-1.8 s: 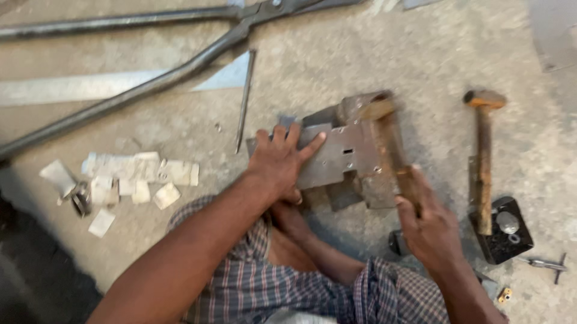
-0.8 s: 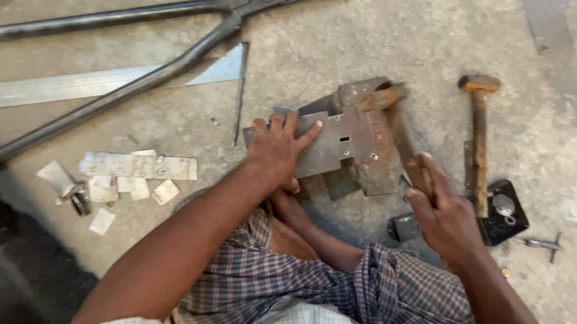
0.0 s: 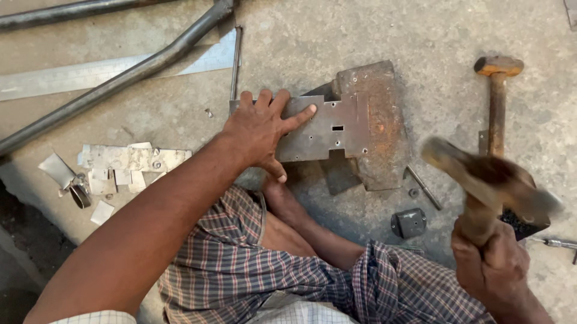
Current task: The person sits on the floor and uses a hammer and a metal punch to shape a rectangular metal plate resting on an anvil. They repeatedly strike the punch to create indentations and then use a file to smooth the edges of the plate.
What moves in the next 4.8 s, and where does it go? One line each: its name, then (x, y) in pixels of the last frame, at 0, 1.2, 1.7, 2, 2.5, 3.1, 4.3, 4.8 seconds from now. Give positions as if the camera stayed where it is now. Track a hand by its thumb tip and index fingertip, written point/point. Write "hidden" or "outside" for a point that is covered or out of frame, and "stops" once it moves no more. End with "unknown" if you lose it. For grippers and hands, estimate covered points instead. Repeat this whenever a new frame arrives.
large perforated metal plate: (302, 129) (305, 123) (370, 124) (371, 136) (367, 142) (366, 145) (335, 141) (342, 158)
ball-peen hammer with dark wooden handle: (482, 209) (416, 173) (499, 156) (484, 158) (448, 148) (413, 110) (405, 103) (392, 117)
left hand: (278, 184)/(313, 110) (279, 182)/(311, 108) (325, 175)/(336, 119) (371, 160)/(372, 172) (366, 127)/(341, 148) (363, 129)/(340, 140) (343, 114)/(323, 115) (347, 128)/(330, 131)
right hand: (461, 237)/(468, 227) (426, 210)/(442, 204) (477, 194)/(473, 202) (466, 196)/(466, 200) (447, 192)/(465, 161) (421, 149)/(433, 113) (419, 153)/(430, 118) (404, 160)/(415, 125)

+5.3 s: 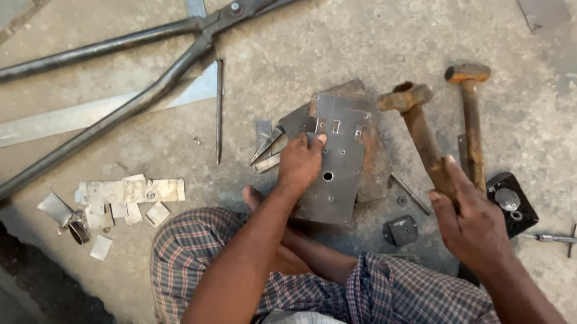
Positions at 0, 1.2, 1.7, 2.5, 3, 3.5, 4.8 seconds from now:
large perforated metal plate: (331, 160) (345, 144) (351, 135) (358, 127) (352, 121) (358, 121) (363, 110)
ball-peen hammer with dark wooden handle: (427, 148) (428, 182) (402, 155) (394, 151) (426, 186) (421, 187) (405, 206)
left hand: (322, 136)/(311, 145) (345, 139)/(332, 132) (355, 148)/(342, 146) (364, 138)/(317, 140) (358, 128)/(320, 126) (362, 130)/(319, 127) (368, 121)/(315, 128)
right hand: (437, 195)/(454, 160) (438, 221)/(449, 188) (417, 197)/(424, 163) (406, 190)/(415, 155) (436, 226)/(450, 193) (436, 229)/(445, 196) (423, 244)/(428, 205)

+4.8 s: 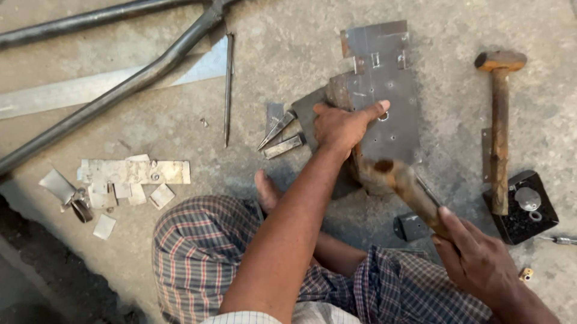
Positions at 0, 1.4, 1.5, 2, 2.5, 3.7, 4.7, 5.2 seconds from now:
large perforated metal plate: (381, 95) (380, 107) (378, 107) (382, 97) (379, 103) (372, 119) (480, 288) (397, 274)
ball-peen hammer with dark wooden handle: (418, 200) (440, 151) (420, 143) (410, 145) (423, 144) (460, 118) (475, 111) (475, 111)
left hand: (387, 107)/(327, 112) (392, 124)/(324, 111) (387, 129)/(329, 120) (377, 130)/(342, 117) (370, 134)/(342, 124) (347, 126)/(345, 121) (494, 301)/(471, 255) (369, 277)/(369, 209)
right hand: (435, 240)/(443, 201) (448, 195)/(468, 160) (436, 193)/(453, 156) (425, 188)/(436, 150) (437, 189)/(451, 157) (491, 183)/(524, 149) (523, 302)/(520, 285) outside/(426, 285)

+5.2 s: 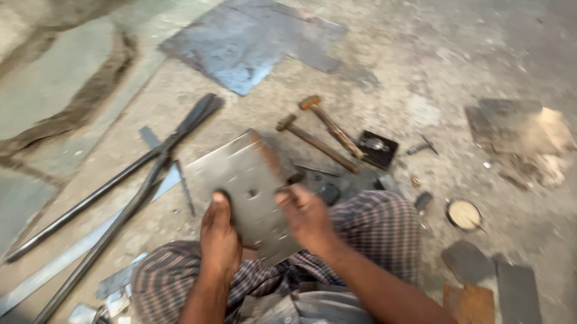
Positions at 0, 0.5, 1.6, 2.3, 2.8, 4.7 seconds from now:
large perforated metal plate: (247, 198) (189, 220) (95, 317) outside outside hidden
left hand: (216, 192)/(234, 189) (163, 209)/(181, 206) (80, 287)/(100, 290) outside/(79, 317) (102, 301)/(118, 297) unknown
right hand: (277, 194)/(274, 202) (480, 218)/(484, 210) (332, 188)/(338, 176) (187, 208)/(187, 195) (186, 196)/(188, 185) (390, 152)/(407, 139)

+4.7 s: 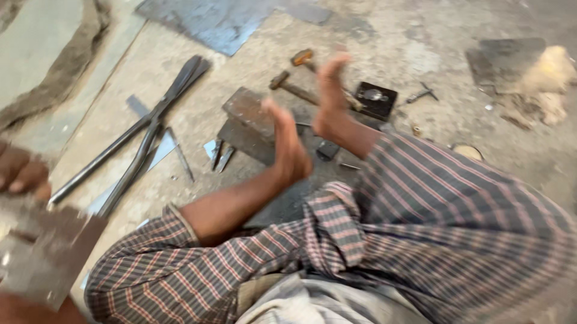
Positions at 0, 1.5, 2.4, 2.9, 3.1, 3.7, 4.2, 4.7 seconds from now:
large perforated metal plate: hidden (207, 162) (214, 153) (212, 139) (202, 148) (197, 147) (210, 146) (212, 146)
small dark rectangular metal plate: hidden (316, 110) (324, 108) (223, 131) (208, 143) (203, 140) (208, 142) (209, 142)
right hand: (366, 132)/(382, 119) (318, 122)/(324, 118) (324, 120)/(338, 113) (226, 141)/(228, 114) (205, 154)/(207, 124) (217, 160)/(223, 124) (229, 157)/(230, 143) (231, 156)/(230, 148)

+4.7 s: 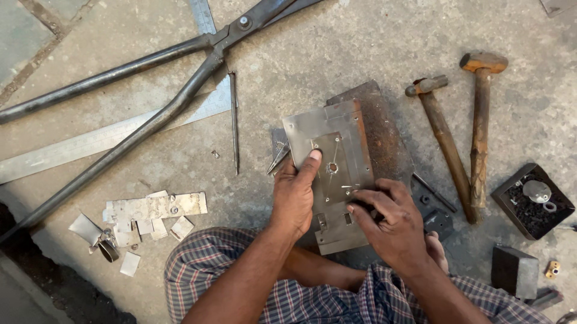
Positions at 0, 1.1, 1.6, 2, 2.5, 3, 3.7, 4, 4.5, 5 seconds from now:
large perforated metal plate: (334, 178) (340, 179) (340, 180) (343, 177) (345, 177) (344, 178) (344, 176) (342, 176) (311, 169) (331, 193)
small dark rectangular metal plate: (333, 168) (341, 169) (343, 169) (343, 168) (346, 170) (345, 171) (345, 165) (342, 165) (312, 160) (332, 183)
slim pointed steel punch: (434, 192) (434, 192) (434, 192) (434, 192) (434, 192) (434, 192) (434, 192) (434, 192) (434, 192) (424, 175)
left hand: (315, 155)/(319, 147) (328, 160)/(329, 154) (331, 162)/(330, 154) (329, 162)/(332, 155) (333, 165)/(332, 158) (333, 167)/(333, 158) (332, 161)/(331, 151) (330, 161)/(329, 150) (301, 156)/(297, 143) (320, 180)/(321, 163)
right hand: (353, 209)/(357, 193) (356, 206)/(361, 191) (358, 205)/(363, 191) (359, 205)/(364, 190) (358, 205)/(365, 191) (362, 205)/(369, 191) (366, 202)/(369, 187) (364, 201)/(365, 187) (546, 174)/(562, 165) (429, 179)/(434, 178)

